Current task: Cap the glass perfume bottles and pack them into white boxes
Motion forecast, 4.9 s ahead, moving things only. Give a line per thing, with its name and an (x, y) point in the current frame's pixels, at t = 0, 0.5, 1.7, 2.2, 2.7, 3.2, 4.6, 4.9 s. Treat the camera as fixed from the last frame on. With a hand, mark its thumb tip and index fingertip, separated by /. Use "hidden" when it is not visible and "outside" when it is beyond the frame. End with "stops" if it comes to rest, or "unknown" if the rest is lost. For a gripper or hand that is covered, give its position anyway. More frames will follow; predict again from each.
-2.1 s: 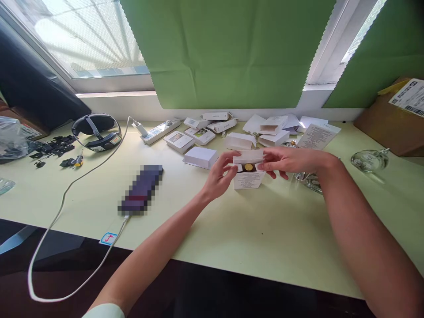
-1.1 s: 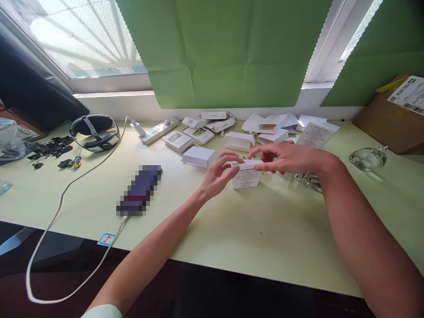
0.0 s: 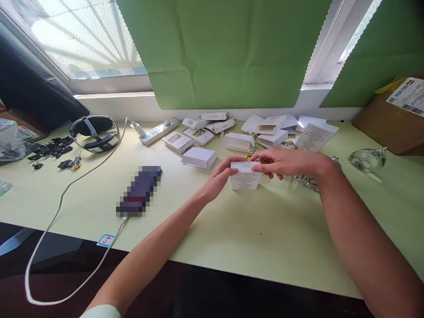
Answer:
white printed perfume box: (246, 176) (246, 175) (247, 173) (246, 170) (222, 111) (222, 101) (327, 114) (327, 114)
left hand: (238, 169)/(245, 161) (237, 167)/(243, 160) (241, 180)/(250, 165) (236, 175)/(247, 164) (215, 121)/(214, 108) (214, 112)/(209, 102) (310, 99)/(307, 92) (217, 75)/(222, 73)
right hand: (254, 174)/(250, 168) (252, 170)/(254, 172) (278, 148)/(273, 148) (335, 116)/(325, 117) (378, 90)/(365, 96) (329, 129)/(326, 122) outside outside

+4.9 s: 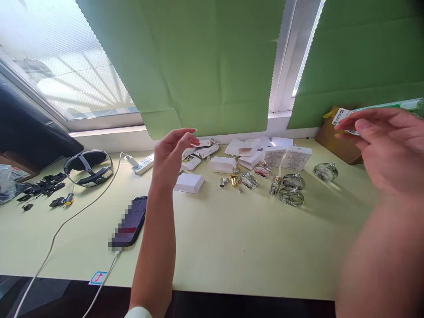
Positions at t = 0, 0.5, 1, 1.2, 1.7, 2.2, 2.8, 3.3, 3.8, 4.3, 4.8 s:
white perfume box with flower picture: (191, 163) (191, 163) (191, 163) (191, 163) (191, 163) (189, 162) (187, 160) (212, 192) (226, 193) (235, 187) (225, 200)
small silver bottle cap: (223, 183) (223, 183) (220, 183) (213, 187) stops
left hand: (191, 134)/(196, 129) (211, 177)/(214, 173) (224, 188)/(228, 180) (211, 185)/(213, 174) (201, 174)/(198, 161) (195, 170)/(195, 169) (188, 163)/(189, 157) (209, 162)/(214, 161) (223, 169)/(229, 164) (226, 188)/(231, 160) (217, 185)/(227, 178)
right hand: (356, 126)/(358, 118) (282, 144)/(282, 139) (257, 169)/(258, 164) (259, 165)/(259, 161) (258, 164)/(258, 161) (254, 169)/(253, 165) (253, 169)/(253, 165) (240, 177)/(235, 155) (238, 170)/(235, 155) (244, 159)/(244, 149) (236, 183)/(231, 165)

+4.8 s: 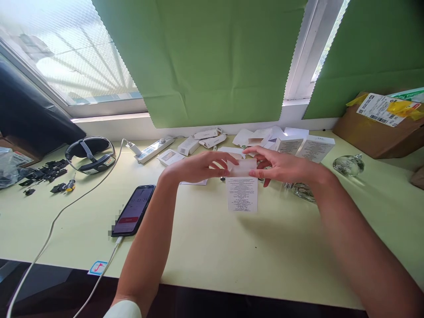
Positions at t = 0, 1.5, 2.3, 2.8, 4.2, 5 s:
white perfume box with flower picture: (242, 188) (237, 167) (237, 184) (238, 193) (237, 192) (234, 199)
left hand: (228, 173)/(238, 167) (224, 161)/(231, 162) (231, 179)/(242, 170) (233, 174)/(244, 168) (232, 177)/(243, 174) (229, 193)/(242, 177)
right hand: (250, 172)/(242, 154) (249, 167)/(243, 166) (244, 178)/(242, 181) (242, 174)/(243, 177) (243, 171)/(244, 178) (237, 183)/(237, 181)

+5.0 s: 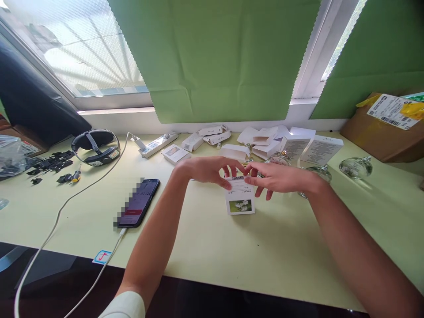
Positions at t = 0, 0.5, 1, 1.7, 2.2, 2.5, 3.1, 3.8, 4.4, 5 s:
white perfume box with flower picture: (240, 195) (244, 167) (247, 163) (241, 154) (244, 179) (240, 182) (243, 183) (244, 189) stops
plain white cardboard liner: (200, 176) (200, 176) (200, 176) (200, 176) (200, 176) (200, 176) (200, 176) (210, 142) (258, 166) (267, 172)
left hand: (234, 190)/(247, 174) (239, 169)/(249, 158) (247, 161)/(259, 153) (235, 161)/(249, 143) (233, 162)/(244, 143) (239, 178)/(245, 166) (219, 170)/(223, 163) (219, 146)/(211, 120) (232, 182)/(249, 142) (237, 186)/(258, 143)
right hand: (243, 180)/(242, 178) (249, 163)/(237, 158) (250, 163)/(242, 164) (262, 139)/(253, 137) (250, 172)/(243, 151) (244, 181)/(236, 164) (253, 177)/(240, 162) (262, 146)/(258, 136) (289, 142)/(265, 127) (272, 163)/(255, 146)

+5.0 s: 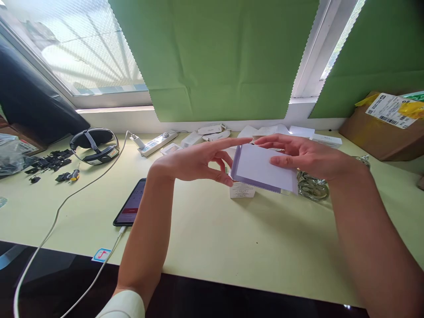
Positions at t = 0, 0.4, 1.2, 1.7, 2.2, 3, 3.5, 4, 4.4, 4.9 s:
white perfume box with flower picture: (242, 190) (242, 190) (242, 190) (242, 190) (242, 190) (243, 188) (250, 187) (238, 182) stops
plain white cardboard liner: (264, 168) (261, 173) (258, 194) (264, 168) (255, 152) (273, 146) (267, 147) (264, 142) (256, 154) (243, 154)
left hand: (235, 183)/(256, 141) (239, 189)/(263, 147) (248, 205)/(277, 170) (247, 195)/(273, 154) (247, 165)/(258, 132) (231, 188)/(237, 184) (235, 181)/(238, 171) (237, 172)/(243, 162) (234, 169)/(236, 168) (226, 173)/(237, 167)
right hand: (271, 161)/(254, 144) (268, 168)/(251, 148) (270, 186)/(246, 165) (269, 158)/(254, 142) (283, 132)/(258, 127) (284, 147)/(281, 130) (278, 158)/(274, 141) (274, 149)/(273, 133) (263, 160)/(260, 140) (254, 164)/(245, 146)

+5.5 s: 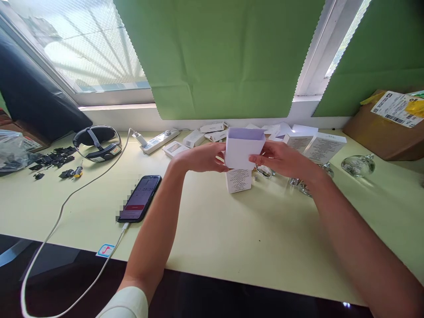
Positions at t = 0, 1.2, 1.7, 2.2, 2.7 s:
plain white cardboard liner: (244, 149) (240, 152) (240, 158) (243, 160) (244, 161)
left hand: (231, 171)/(243, 161) (238, 171)/(243, 160) (237, 166)/(242, 159) (242, 155)/(244, 164) (244, 162)/(242, 161)
right hand: (250, 161)/(244, 154) (252, 158)/(243, 150) (251, 168)/(249, 169) (256, 165)/(249, 155) (255, 163)/(252, 159)

